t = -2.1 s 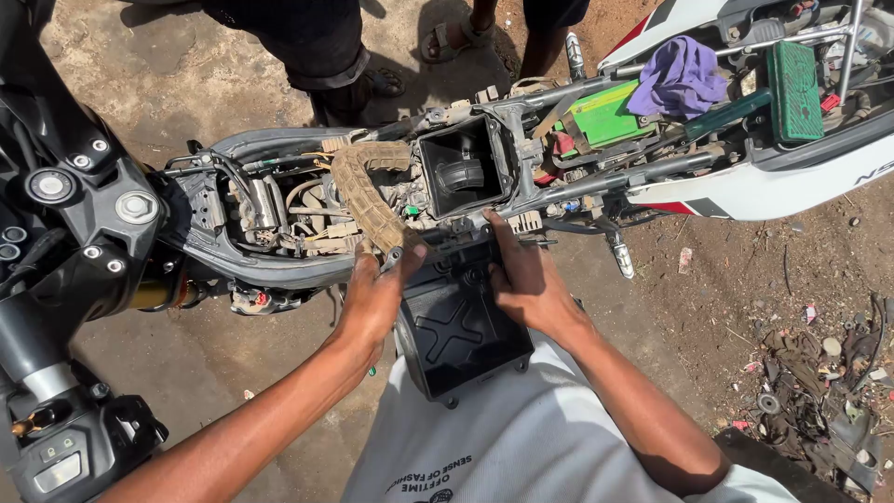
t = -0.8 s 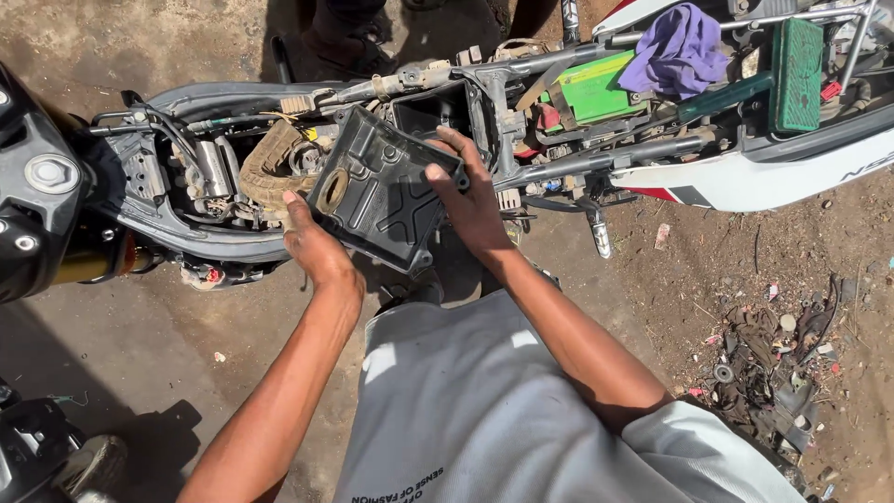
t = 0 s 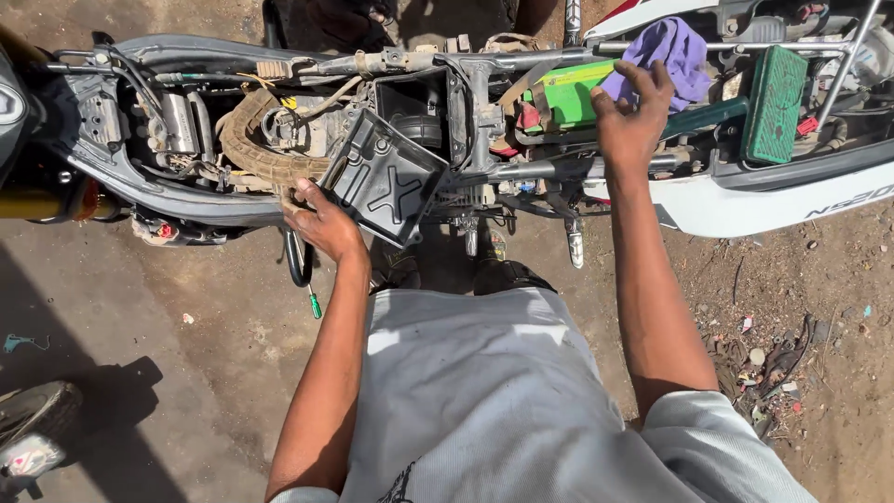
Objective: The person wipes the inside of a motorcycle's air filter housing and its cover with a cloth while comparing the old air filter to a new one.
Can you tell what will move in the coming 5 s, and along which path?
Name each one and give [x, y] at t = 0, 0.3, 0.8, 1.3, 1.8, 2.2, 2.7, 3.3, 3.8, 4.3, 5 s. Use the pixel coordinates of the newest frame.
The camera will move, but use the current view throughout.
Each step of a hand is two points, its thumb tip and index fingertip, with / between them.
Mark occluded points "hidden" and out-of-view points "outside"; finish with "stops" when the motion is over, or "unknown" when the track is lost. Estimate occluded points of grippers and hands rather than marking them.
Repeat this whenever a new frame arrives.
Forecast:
black plastic air filter cover: [381, 177] [371, 209] stops
purple cloth: [665, 59] [650, 46] [500, 246] [498, 182] [484, 198] [479, 180] [481, 209] [331, 91] [113, 82] [208, 124] [218, 150]
left hand: [304, 180]/[283, 194] [300, 216]/[272, 224] [459, 239]/[487, 219] [430, 261]/[432, 260] [376, 282]/[383, 280] [295, 270]/[298, 257] [58, 214]/outside [263, 301]/[248, 246] [259, 281]/[240, 226] [258, 286]/[246, 217] [206, 247]/[159, 168]
right hand: [598, 92]/[620, 63] [606, 67]/[627, 57] [500, 268]/[488, 251] [483, 200]/[499, 173] [476, 169]/[479, 152] [484, 145]/[504, 126] [489, 183]/[500, 166] [373, 79]/[381, 53] [212, 105]/[178, 74] [278, 142]/[267, 129] [276, 114]/[267, 115]

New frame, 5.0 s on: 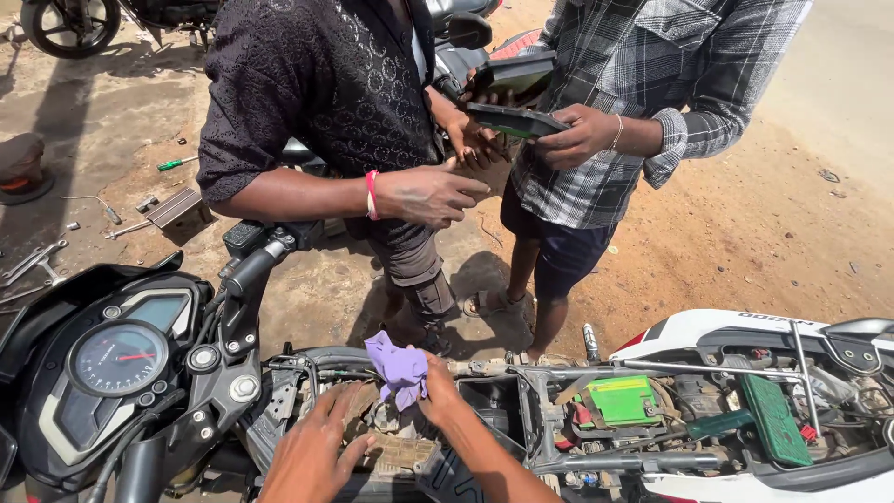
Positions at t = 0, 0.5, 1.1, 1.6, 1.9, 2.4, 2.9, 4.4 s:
purple cloth: [398, 369] [363, 371] [252, 354] [301, 372] [358, 401] [360, 415] [357, 424] [367, 434]
black-framed old air filter: [511, 77] [511, 77] [511, 77] [511, 77] [511, 77] [511, 77] [514, 152] [608, 248]
left hand: [372, 438]/[358, 377] [375, 447]/[362, 411] [388, 470]/[372, 452] [350, 444]/[333, 421] [358, 425]/[354, 354] [323, 424]/[341, 383] [321, 431]/[345, 387] [333, 437]/[351, 403]
right hand: [411, 352]/[403, 352] [365, 357]/[361, 347] [248, 349]/[249, 330] [304, 366]/[308, 355] [350, 400]/[335, 366] [492, 226]/[499, 195] [505, 196]/[507, 152] [587, 248]/[591, 229]

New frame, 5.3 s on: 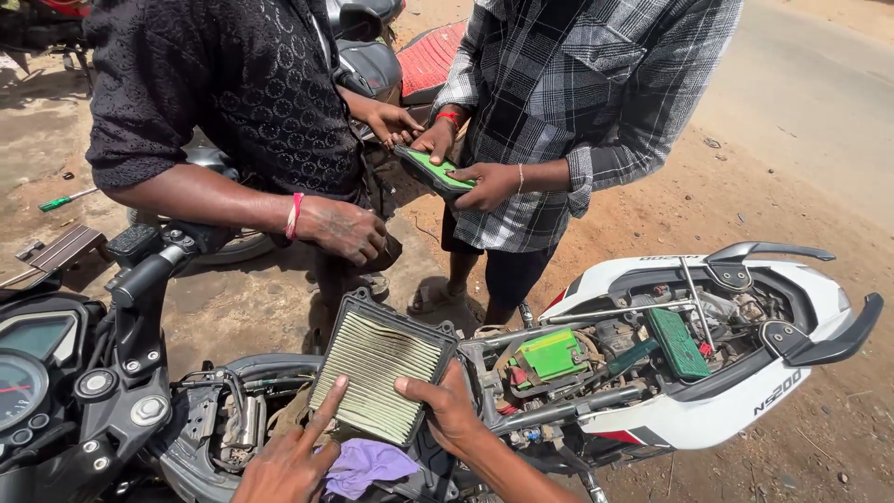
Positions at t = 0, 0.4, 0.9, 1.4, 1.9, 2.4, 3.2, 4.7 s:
purple cloth: [369, 467] [376, 466] [377, 455] [371, 463] [370, 467] [366, 466] [368, 454] outside
black-framed old air filter: [381, 369] [434, 301] [395, 415] [399, 421] [427, 399] [489, 351] [543, 360] [493, 271]
left hand: [315, 458]/[322, 452] [330, 469]/[344, 441] [330, 447]/[328, 449] [327, 470]/[329, 454] [323, 476]/[325, 458] [326, 477]/[335, 449] [330, 467]/[348, 427] [329, 470]/[330, 416]
right hand: [398, 383]/[390, 353] [456, 297]/[454, 279] [421, 416]/[413, 379] [419, 419]/[409, 394] [440, 396]/[441, 374] [499, 355]/[507, 344] [556, 375]/[570, 380] outside

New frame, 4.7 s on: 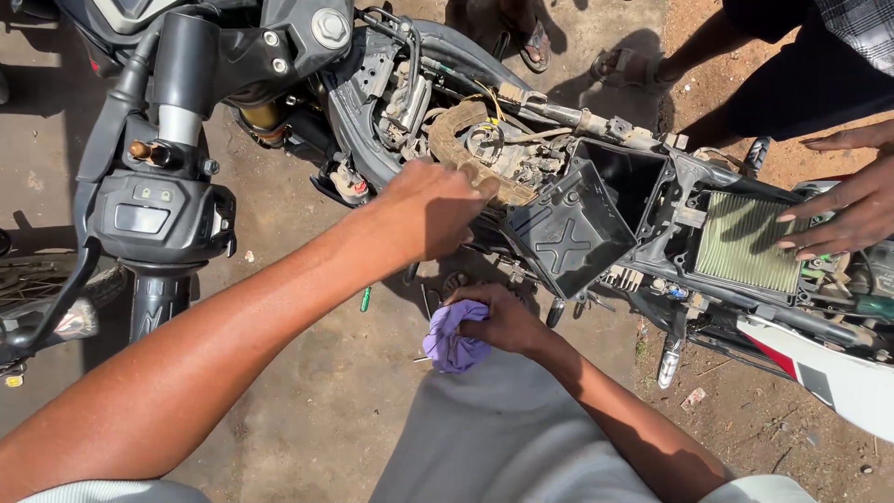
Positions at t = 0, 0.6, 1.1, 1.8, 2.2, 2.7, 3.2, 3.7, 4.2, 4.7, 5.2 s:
purple cloth: [455, 335] [522, 263] [597, 192] [563, 208] [562, 207] [567, 199] [546, 217] [562, 227] [546, 218] [551, 205] [574, 208]
left hand: [463, 239]/[484, 187] [464, 204]/[474, 147] [474, 222]/[486, 174] [480, 230]/[499, 180] [482, 236]/[505, 180] [477, 243]/[495, 189] [464, 253]/[480, 198] [465, 256]/[479, 204] [469, 262]/[486, 209] [466, 260]/[485, 209] [476, 258]/[497, 210]
right hand: [458, 332]/[444, 314] [518, 248]/[532, 234] [609, 201]/[615, 195] [559, 240]/[556, 211] [572, 239]/[565, 208] [580, 229]/[589, 179] [543, 242]/[566, 202] [559, 221]/[551, 214] [529, 242]/[565, 205] [549, 232]/[561, 203] [580, 219]/[581, 196]

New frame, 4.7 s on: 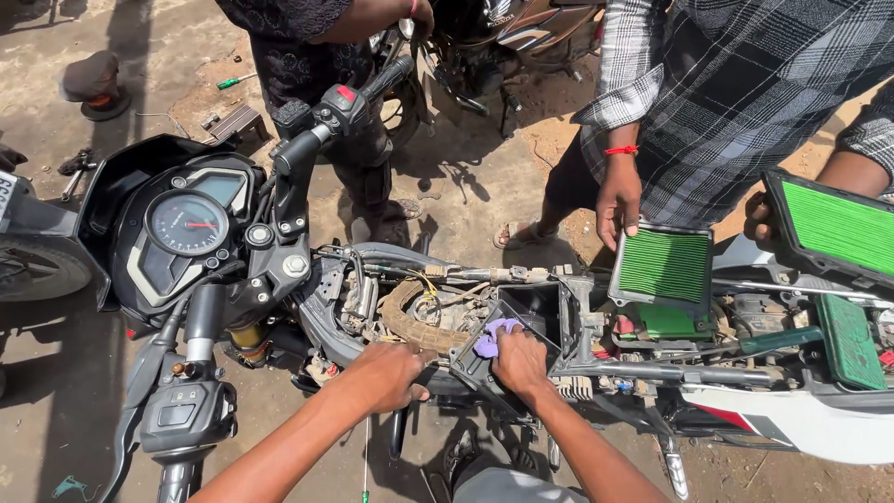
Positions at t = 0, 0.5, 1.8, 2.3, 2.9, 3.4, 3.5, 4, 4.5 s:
black plastic air filter cover: [503, 356] [503, 356] [503, 356] [509, 357] [512, 351] [519, 328] [520, 329] stops
purple cloth: [493, 337] [508, 334] [468, 345] [480, 363] [503, 355] [515, 349] [514, 350] [513, 337] [512, 333]
left hand: [424, 399]/[430, 353] [430, 394]/[439, 351] [434, 354]/[429, 320] [467, 355]/[463, 326] [471, 358]/[475, 328] [484, 335]/[491, 309] [486, 334]/[492, 310] [491, 335]/[494, 306] [492, 344]/[494, 308]
right hand: [499, 359]/[501, 333] [516, 340]/[511, 323] [463, 370]/[464, 338] [480, 355]/[480, 344] [490, 366]/[496, 339] [511, 352]/[517, 328] [506, 350]/[514, 329] [509, 343]/[516, 313] [505, 343]/[518, 311]

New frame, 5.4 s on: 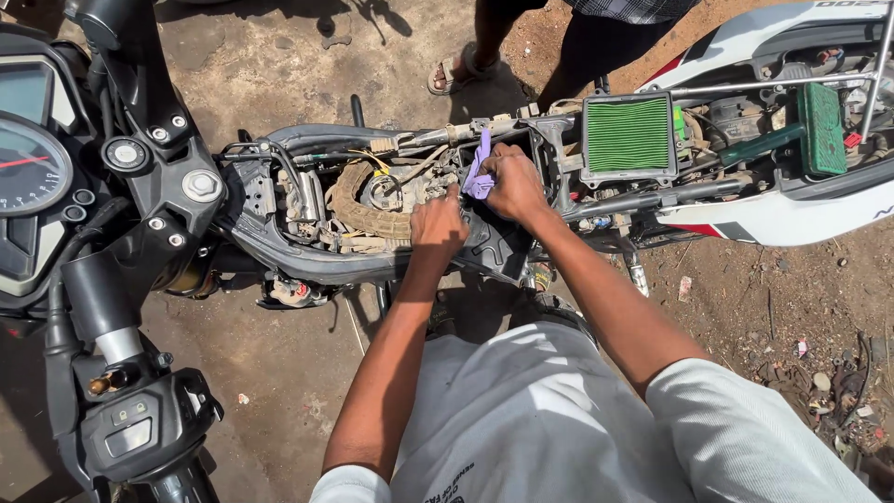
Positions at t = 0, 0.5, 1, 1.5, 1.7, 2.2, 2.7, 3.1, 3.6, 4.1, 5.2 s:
purple cloth: [479, 170] [476, 180] [494, 163] [517, 222] [518, 229] [489, 244] [500, 296] [482, 280] [463, 267] [464, 277] [484, 175]
left hand: [454, 221]/[452, 186] [464, 215]/[455, 188] [466, 220]/[455, 186] [460, 237]/[449, 202] [454, 234]/[446, 203] [453, 240]/[446, 208] [455, 239]/[445, 210] [451, 238]/[446, 211] [460, 223]/[446, 204] [456, 208]/[445, 204] [442, 198]/[448, 179]
right hand: [498, 190]/[479, 177] [483, 168]/[481, 157] [488, 151]/[508, 131] [513, 251]/[536, 241] [520, 262]/[528, 257] [490, 272]/[487, 245] [486, 287]/[471, 270] [494, 277]/[505, 272] [450, 253]/[451, 251] [447, 269]/[449, 260] [510, 200]/[496, 179]

